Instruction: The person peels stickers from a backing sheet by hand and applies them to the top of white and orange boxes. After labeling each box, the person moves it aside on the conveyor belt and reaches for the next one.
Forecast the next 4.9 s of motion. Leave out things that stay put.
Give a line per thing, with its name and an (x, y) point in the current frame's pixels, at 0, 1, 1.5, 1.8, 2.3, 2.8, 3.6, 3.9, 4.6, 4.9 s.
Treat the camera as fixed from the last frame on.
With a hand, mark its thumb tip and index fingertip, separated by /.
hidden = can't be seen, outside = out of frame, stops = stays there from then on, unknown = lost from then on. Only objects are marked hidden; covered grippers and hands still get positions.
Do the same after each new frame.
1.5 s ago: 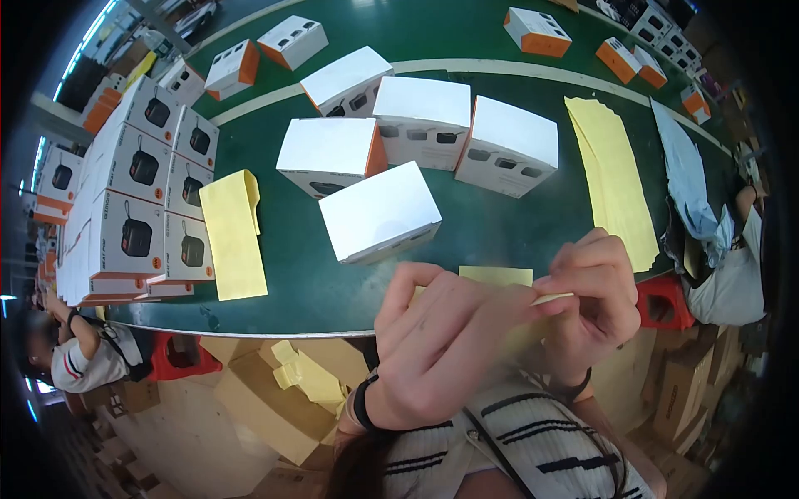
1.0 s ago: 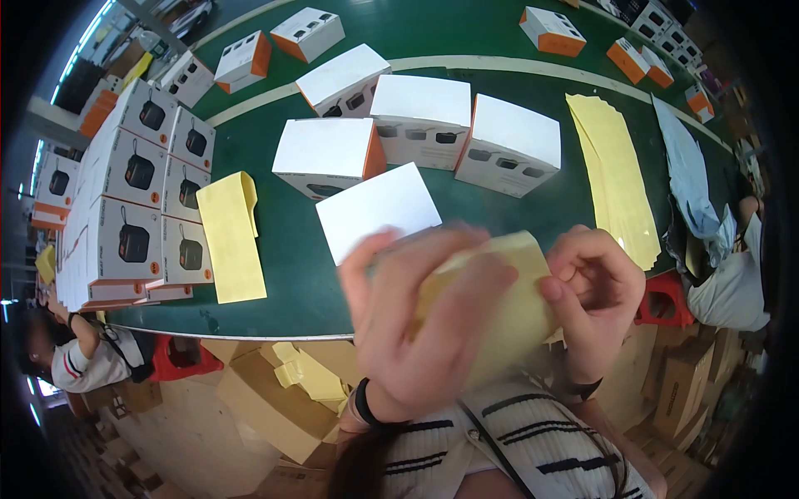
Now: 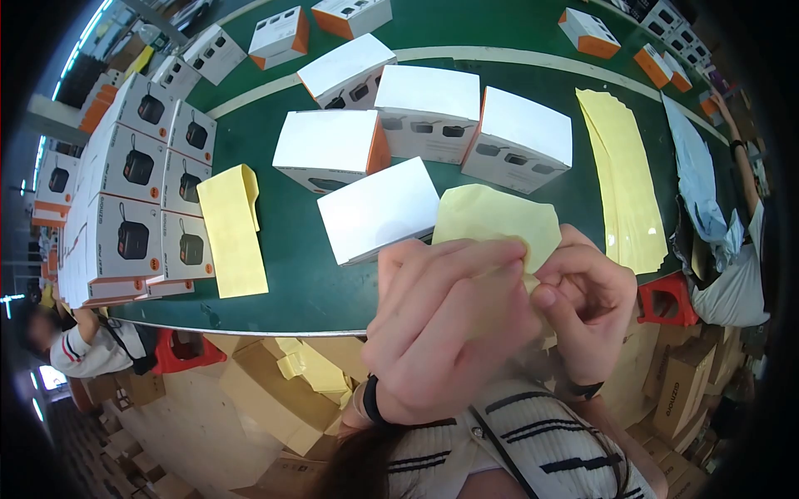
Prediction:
yellow sticker backing sheet: (499, 231) (505, 229) (509, 228) (514, 239) (540, 285) (591, 272) (540, 248) stops
white and orange box: (518, 140) (518, 140) (518, 140) (518, 140) (518, 140) (518, 140) (518, 140) (518, 140) (528, 135) (528, 124)
left hand: (497, 291)/(503, 264) (513, 293)/(527, 268) (513, 298)/(530, 268) (528, 293)/(526, 265) (470, 228)/(480, 210) (540, 263)/(541, 259) (493, 184)/(501, 128) (493, 186)/(495, 136) (493, 186)/(496, 136) (503, 191)/(518, 133)
right hand: (534, 292)/(526, 268) (552, 296)/(552, 266) (552, 297)/(551, 265) (553, 295)/(553, 266) (594, 244)/(592, 229) (605, 226)/(587, 214) (540, 180)/(546, 163) (538, 174)/(541, 160) (525, 154)/(542, 102) (537, 125)/(538, 93)

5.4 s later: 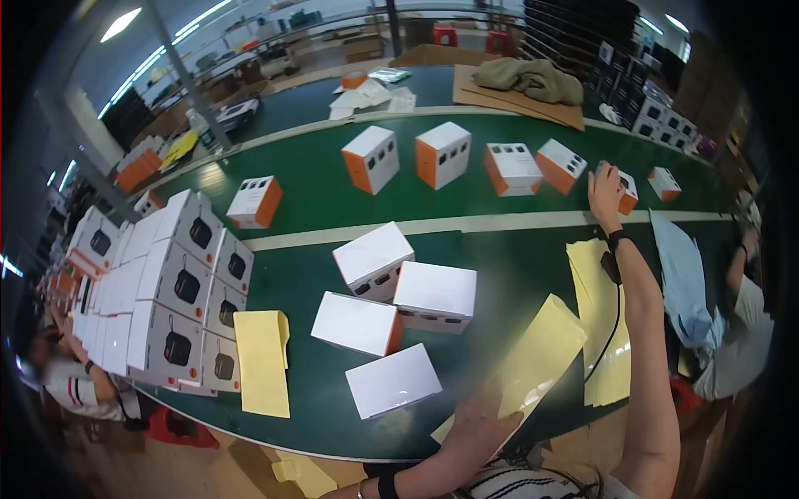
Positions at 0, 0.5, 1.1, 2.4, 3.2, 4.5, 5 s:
yellow sticker backing sheet: (534, 362) (510, 384) (370, 324) (514, 438) (507, 456) (522, 449) (517, 468)
white and orange box: (443, 153) (470, 176) (504, 265) stops
left hand: (484, 429)/(518, 405) (466, 465)/(479, 401) (402, 439)/(306, 404) (493, 457)/(477, 403) (509, 459)/(535, 423) (510, 455)/(522, 432) (514, 461)/(520, 454)
right hand: (589, 176)/(601, 161) (488, 190)/(464, 148) (441, 160)/(404, 133) (530, 454)/(597, 392) (527, 469)/(532, 460) (520, 458)/(541, 441) (528, 457)/(543, 447)

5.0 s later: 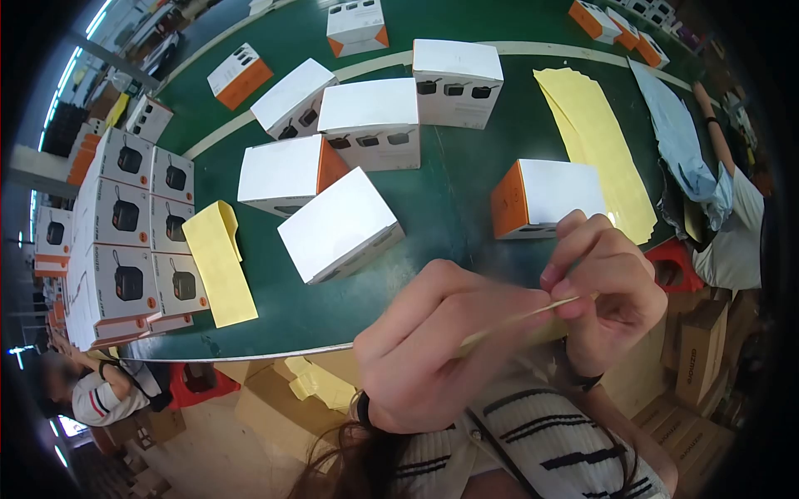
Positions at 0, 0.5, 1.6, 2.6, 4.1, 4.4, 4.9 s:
yellow sticker backing sheet: (522, 324) (547, 301) (515, 328) (422, 285) (369, 319) (498, 335) (515, 319)
white and orange box: (457, 82) (457, 82) (457, 82) (457, 82) (534, 143) (517, 213) (517, 213)
white and orange box: (547, 198) (547, 198) (547, 198) (564, 15) (592, 23) stops
left hand: (516, 313)/(521, 296) (509, 304)/(515, 291) (507, 267)/(549, 214) (382, 259)/(372, 249) (316, 299)/(315, 275) (426, 305)/(422, 303) (469, 315)/(473, 294)
right hand: (536, 303)/(556, 283) (536, 304)/(560, 267) (579, 238)/(585, 234) (546, 17)/outside (586, 192)/(566, 94) (573, 293)/(594, 170) (537, 288)/(549, 261)

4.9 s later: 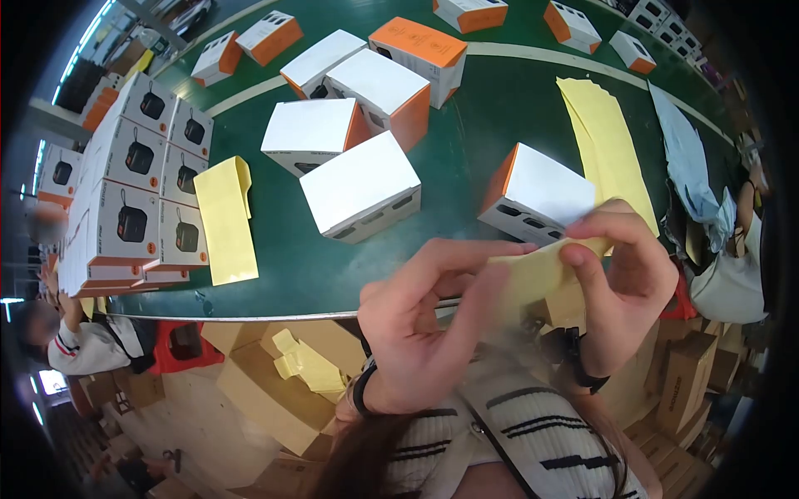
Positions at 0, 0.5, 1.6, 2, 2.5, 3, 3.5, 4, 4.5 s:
yellow sticker backing sheet: (537, 277) (536, 279) (530, 298) (530, 303) (536, 285) (542, 282) (542, 269) stops
left hand: (495, 265)/(500, 244) (513, 269)/(511, 254) (519, 290)/(520, 277) (515, 290)/(516, 281) (515, 291)/(522, 279) (528, 301)/(514, 281) (521, 301)/(508, 283) (528, 299)/(516, 281) (502, 300)/(499, 284)
right hand: (555, 254)/(570, 224) (529, 278)/(554, 249) (533, 283)/(556, 287) (531, 277)/(544, 279) (527, 287)/(550, 285) (522, 287)/(529, 294) (518, 307)/(539, 312) (520, 311)/(540, 319) (524, 310)/(543, 324)

